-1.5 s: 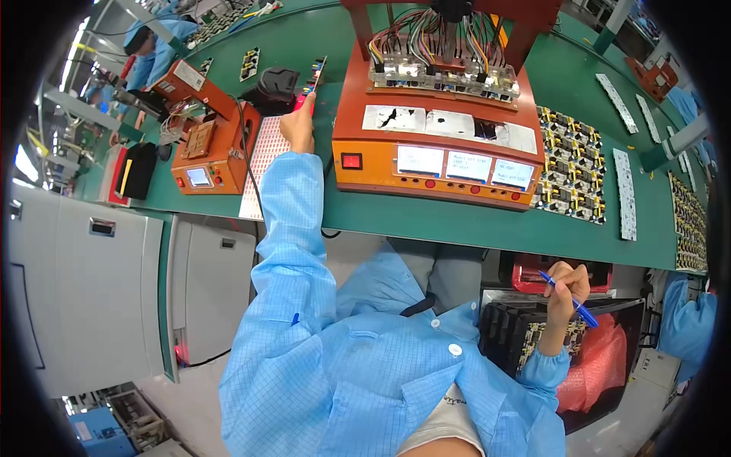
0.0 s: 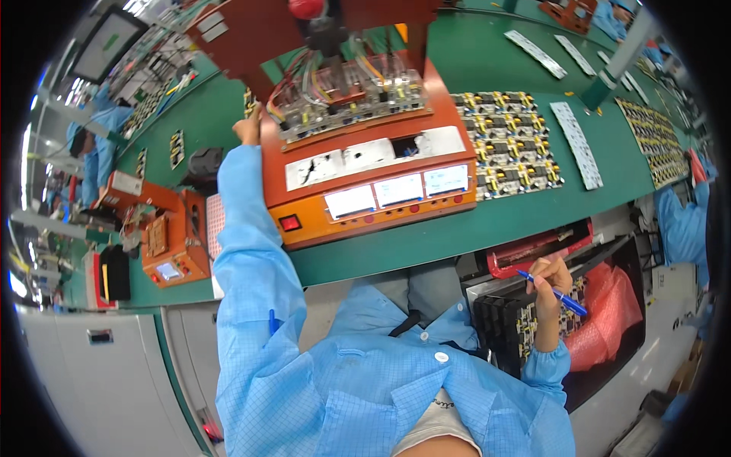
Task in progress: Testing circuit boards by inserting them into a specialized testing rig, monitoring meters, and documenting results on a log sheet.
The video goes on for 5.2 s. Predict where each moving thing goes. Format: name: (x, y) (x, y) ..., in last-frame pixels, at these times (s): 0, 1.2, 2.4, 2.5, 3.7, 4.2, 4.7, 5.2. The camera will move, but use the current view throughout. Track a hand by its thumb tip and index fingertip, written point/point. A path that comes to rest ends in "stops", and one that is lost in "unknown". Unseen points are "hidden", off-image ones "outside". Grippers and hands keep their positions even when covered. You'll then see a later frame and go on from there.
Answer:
blue pen: (555, 294) (483, 228) stops
circuit board strip: (249, 103) (262, 120) stops
left hand: (261, 107)/(246, 123) (324, 236)/(290, 217) unknown
right hand: (537, 275)/(543, 279) (474, 212)/(480, 201) stops

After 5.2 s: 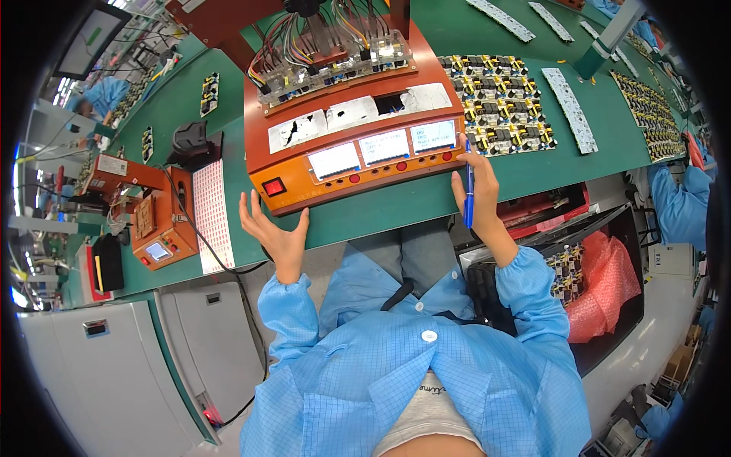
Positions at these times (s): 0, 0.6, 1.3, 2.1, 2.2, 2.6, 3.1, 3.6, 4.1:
blue pen: (468, 186) (453, 155) (448, 159) (446, 72) (459, 100) (462, 234) (581, 139) (578, 171) (477, 134)
circuit board strip: (336, 78) (336, 78) (336, 78) (329, 65) (332, 85) (368, 215) stops
circuit board strip: (570, 110) (570, 110) (570, 110) (570, 110) (570, 110) (570, 110) (568, 106) (480, 145) (369, 117)
test rig press head with red lever: (332, 62) (332, 62) (320, 32) stops
left hand: (301, 211)/(255, 191) outside unknown
right hand: (459, 172)/(464, 158) (454, 139)/(446, 129) (447, 141)/(444, 132) (412, 64)/(419, 52) (424, 96)/(433, 78) (441, 239)/(446, 216) (573, 135)/(584, 138) (557, 181)/(512, 166) (443, 119)/(463, 124)

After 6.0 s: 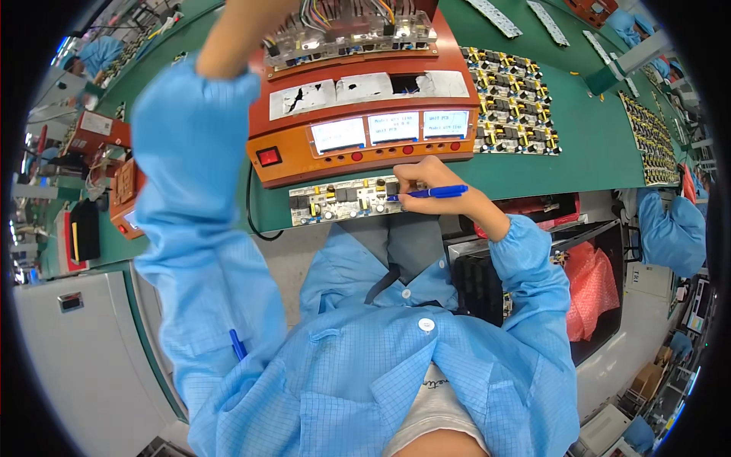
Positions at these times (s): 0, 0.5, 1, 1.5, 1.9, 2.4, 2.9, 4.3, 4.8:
blue pen: (432, 193) (420, 195) (368, 200) (338, 200) (314, 213) (447, 189) (505, 47) (588, 152) (598, 170)
circuit board strip: (356, 199) (356, 199) (356, 199) (356, 199) (356, 199) (354, 207) (217, 156) (211, 97) (209, 78)
circuit board strip: (495, 16) (495, 16) (495, 16) (495, 16) (495, 16) (495, 16) (495, 16) (571, 111) (572, 120)
left hand: outside (232, 191)/(211, 176) (258, 239)/(246, 230) (260, 242)/(249, 234) (266, 241)/(257, 234) (301, 238)/(293, 206) (222, 238)/(210, 226) (214, 132)/(214, 148) (212, 101)/(211, 114)
right hand: (400, 201)/(408, 191) (398, 205)/(407, 196) (345, 213)/(354, 202) (312, 216)/(322, 204) (297, 226)/(303, 212) (408, 183)/(423, 185) (487, 38)/(500, 39) (577, 145)/(592, 148) (591, 152)/(601, 161)

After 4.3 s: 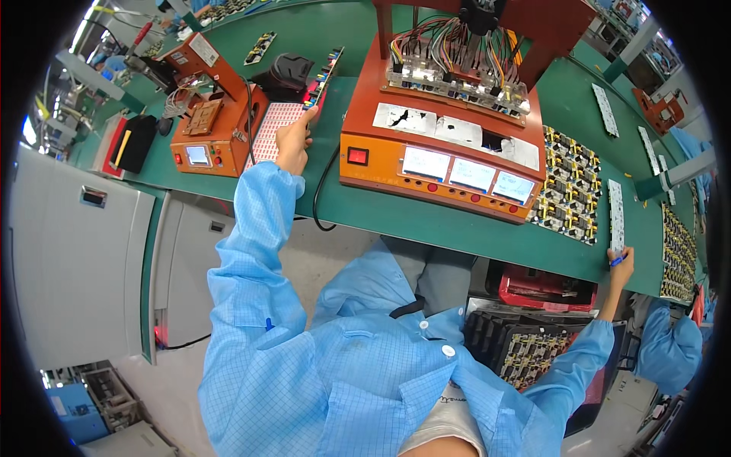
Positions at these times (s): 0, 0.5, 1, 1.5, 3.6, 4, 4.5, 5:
blue pen: (619, 259) (622, 276) (617, 292) (594, 275) (560, 286) (568, 209) (573, 263) (590, 201)
circuit board strip: (323, 78) (326, 60) (348, 52) hidden (438, 54) stops
circuit board strip: (564, 222) (564, 222) (564, 222) (564, 222) (530, 253) (528, 254) (532, 240) (548, 231)
circuit board strip: (569, 194) (569, 194) (569, 194) (569, 194) (569, 194) (556, 190) (569, 242) (576, 239)
left hand: (315, 109)/(308, 123) (322, 81)/(315, 92) (336, 78)/(327, 84) (328, 48)/(320, 52) (526, 260)/(519, 234) (524, 262)/(517, 234) (527, 247)/(520, 221) (540, 298)/(578, 267)
right hand: (612, 250)/(623, 256) (622, 259)/(628, 270) (618, 273)/(622, 284) (592, 252)/(604, 241) (562, 263)/(571, 270) (566, 208)/(571, 195) (576, 250)/(584, 258) (590, 192)/(596, 184)

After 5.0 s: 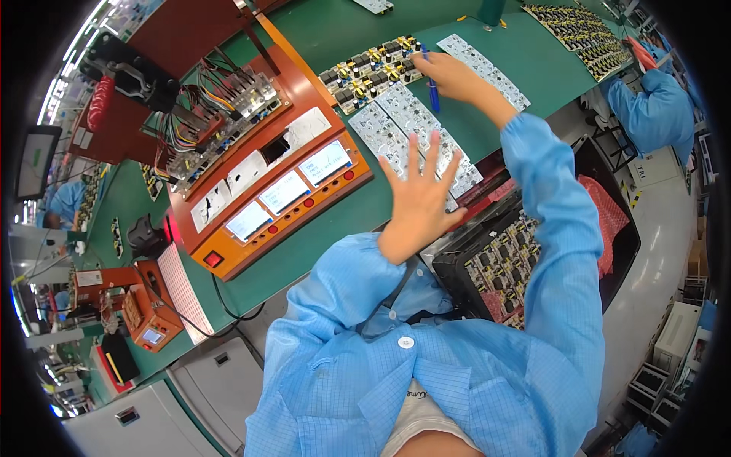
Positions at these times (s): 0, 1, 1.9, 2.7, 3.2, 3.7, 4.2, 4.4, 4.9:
blue pen: (431, 80) (453, 78) (375, 57) (470, 94) (477, 108) (466, 126) (421, 88) (424, 82) (445, 85)
circuit board strip: (400, 157) (394, 155) (389, 153) (384, 154) (378, 149) (371, 150) (380, 155) stops
circuit board strip: (428, 137) (428, 138) (418, 132) (415, 137) (415, 135) (390, 112) (369, 97) stops
circuit board strip: (383, 82) (416, 84) (437, 109) (443, 118) (445, 123) (431, 117) (393, 90) (392, 86) (390, 82)
circuit board strip: (365, 59) (365, 59) (354, 72) (461, 99) (465, 100) (454, 96) (415, 78) (413, 76) (414, 71)
left hand: (460, 211)/(463, 153) (468, 198)/(468, 157) (453, 206)/(452, 154) (453, 201)/(444, 150) (434, 198)/(420, 140) (439, 162)/(415, 111) (413, 144)/(389, 99) (432, 136)/(395, 91) (427, 121)/(396, 82)
right hand: (424, 73)/(421, 62) (442, 77)/(456, 69) (382, 62)/(363, 49) (474, 95)/(481, 86) (470, 105)/(480, 98) (459, 141)/(458, 92) (415, 104)/(420, 72) (418, 92)/(426, 71) (439, 82)/(446, 77)

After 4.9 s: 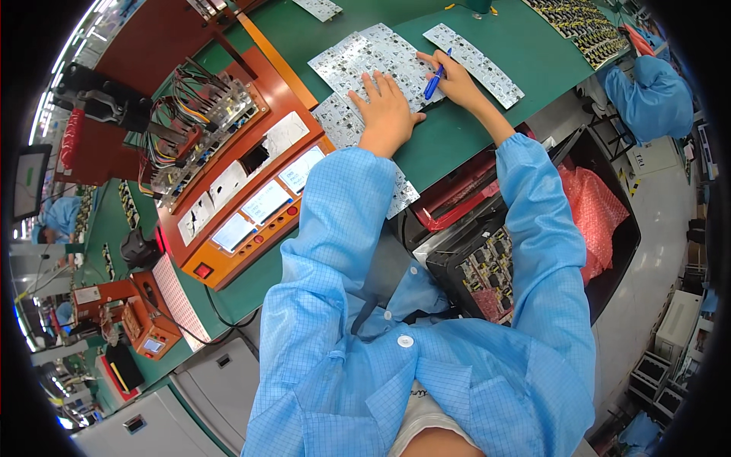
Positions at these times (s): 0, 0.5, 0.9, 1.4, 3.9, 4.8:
blue pen: (436, 77) (475, 70) (426, 39) (316, 22) (346, 114) (285, 87)
circuit board strip: (211, 149) (211, 149) (211, 149) (211, 149) (211, 149) (194, 149)
circuit board strip: (475, 64) (471, 61) (420, 42) stops
circuit board strip: (318, 8) (318, 8) (318, 8) (292, 5) (358, 58) (358, 58)
left hand: (419, 114)/(384, 74) (420, 125)/(378, 83) (346, 240)/(323, 205) (296, 271)/(295, 279) unknown
right hand: (430, 73)/(438, 68) (462, 70)/(470, 51) (419, 40)/(435, 33) (313, 27)/(322, 15) (331, 107)/(345, 105) (256, 90)/(277, 85)

